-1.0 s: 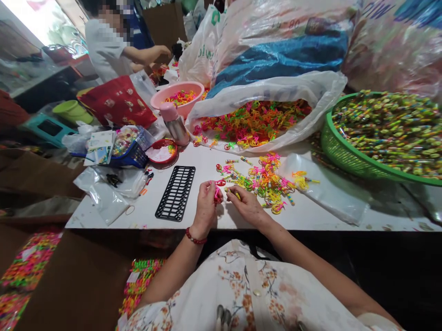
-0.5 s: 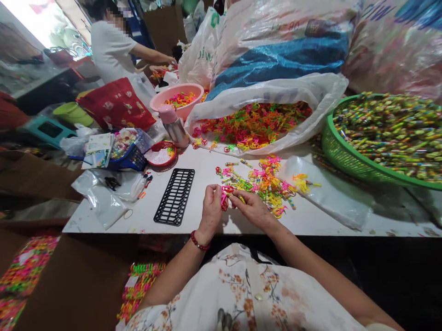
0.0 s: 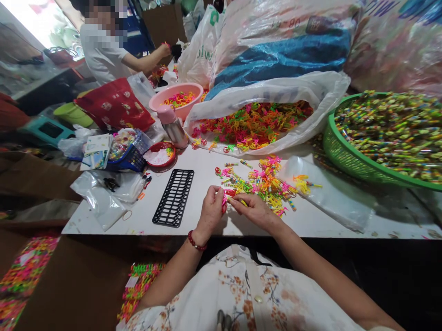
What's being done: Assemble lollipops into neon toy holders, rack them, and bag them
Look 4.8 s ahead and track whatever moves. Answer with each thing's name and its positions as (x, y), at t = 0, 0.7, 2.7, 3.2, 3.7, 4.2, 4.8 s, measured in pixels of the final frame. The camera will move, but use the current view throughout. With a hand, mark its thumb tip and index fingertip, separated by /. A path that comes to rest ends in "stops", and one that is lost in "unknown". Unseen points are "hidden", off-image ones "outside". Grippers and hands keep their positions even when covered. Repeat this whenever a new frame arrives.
pink and red toy holders: (226, 197) (235, 197) hidden hidden hidden hidden hidden
few wrapped lollipops: (241, 201) (250, 200) (252, 197) (256, 204) (276, 201) (258, 212) (252, 224)
green toy holder: hidden hidden hidden hidden hidden (199, 163) (166, 173)
left hand: (223, 189)/(223, 195) (220, 170)/(222, 167) (227, 179)/(225, 182) (239, 177)/(238, 182) (232, 150)/(231, 148) (199, 161)/(200, 162) (217, 146)/(217, 144)
right hand: (229, 201)/(235, 212) (247, 198)/(244, 194) (238, 194)/(233, 191) (249, 198)/(244, 201) (267, 193)/(259, 198) (245, 206)/(239, 209) (239, 221)/(237, 226)

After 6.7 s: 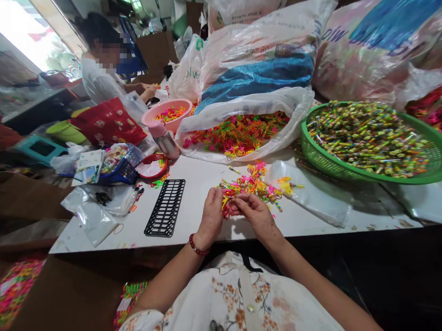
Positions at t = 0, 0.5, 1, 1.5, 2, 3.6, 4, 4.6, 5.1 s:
pink and yellow toy holders: hidden hidden hidden hidden hidden hidden (206, 173) (215, 180) (204, 197)
handful of wrapped lollipops: hidden hidden hidden hidden hidden hidden (335, 146) (288, 174) (237, 212)
left hand: (222, 188)/(223, 196) (226, 188)/(226, 196) (224, 190)/(224, 197) (224, 180)/(226, 190) (233, 151)/(231, 155) unknown
right hand: (236, 199)/(236, 199) (237, 201)/(234, 199) (233, 205)/(230, 202) (232, 199)/(227, 200) (341, 157)/(336, 151) (337, 139)/(343, 133) (326, 133)/(327, 136) (278, 165)/(277, 166) (227, 201)/(232, 203)

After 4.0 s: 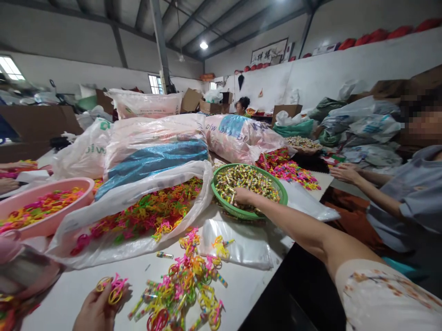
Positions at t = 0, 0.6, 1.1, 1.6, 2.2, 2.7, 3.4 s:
pink and yellow toy holders: (114, 288) (122, 305) outside outside outside hidden hidden
handful of wrapped lollipops: (235, 196) (206, 250) outside outside outside outside (184, 312)
left hand: (119, 282)/(113, 283) (123, 294)/(118, 301) outside outside outside unknown
right hand: (227, 188)/(228, 189) (194, 246)/(196, 243) outside outside outside outside (171, 321)/(170, 320)

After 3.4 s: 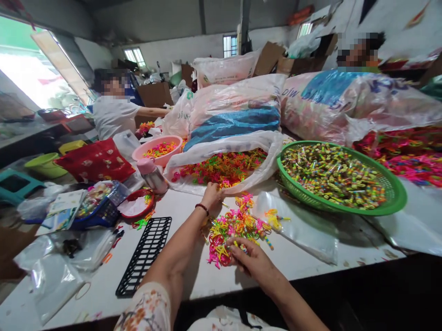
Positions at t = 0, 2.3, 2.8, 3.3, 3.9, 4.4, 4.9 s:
handful of wrapped lollipops: (238, 246) hidden outside (240, 234) (223, 249) (231, 256) (234, 265)
orange toy holder: hidden hidden hidden (192, 247) (202, 254) (200, 249) hidden

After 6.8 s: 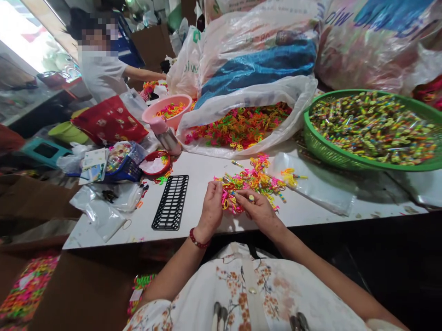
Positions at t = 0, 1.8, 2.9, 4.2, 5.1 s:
handful of wrapped lollipops: (247, 198) (257, 199) (268, 194) (248, 202) (248, 203)
small bunch of neon toy holders: (226, 196) (243, 199) hidden hidden hidden
left hand: (222, 183)/(224, 188) (242, 173)/(240, 181) unknown
right hand: (235, 195)/(232, 196) (249, 193)/(241, 185) (257, 192)/(251, 192) (235, 201)/(237, 201) (235, 202)/(233, 200)

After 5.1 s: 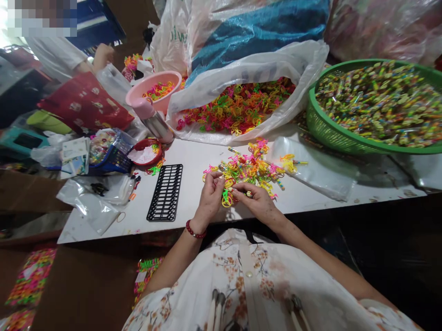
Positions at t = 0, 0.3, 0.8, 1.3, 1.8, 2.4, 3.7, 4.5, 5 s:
handful of wrapped lollipops: (245, 193) (245, 194) (243, 192) (242, 191) (241, 196) (263, 183) (267, 180) (248, 178) (249, 179)
yellow toy holder: hidden hidden hidden hidden hidden hidden (227, 131) (240, 175) (241, 179)
left hand: (224, 179)/(223, 176) (225, 179)/(224, 176) (221, 176)/(221, 181) (222, 176)/(222, 184) (221, 176)/(222, 183) (237, 128)/(233, 134) (229, 127)/(226, 132) (235, 163)/(234, 171) (234, 166)/(235, 173)
right hand: (232, 193)/(230, 190) (232, 195)/(230, 191) (230, 191)/(228, 188) (231, 190)/(230, 188) (229, 192)/(225, 191) (257, 179)/(250, 173) (263, 178)/(256, 175) (245, 179)/(241, 179) (247, 179)/(241, 179)

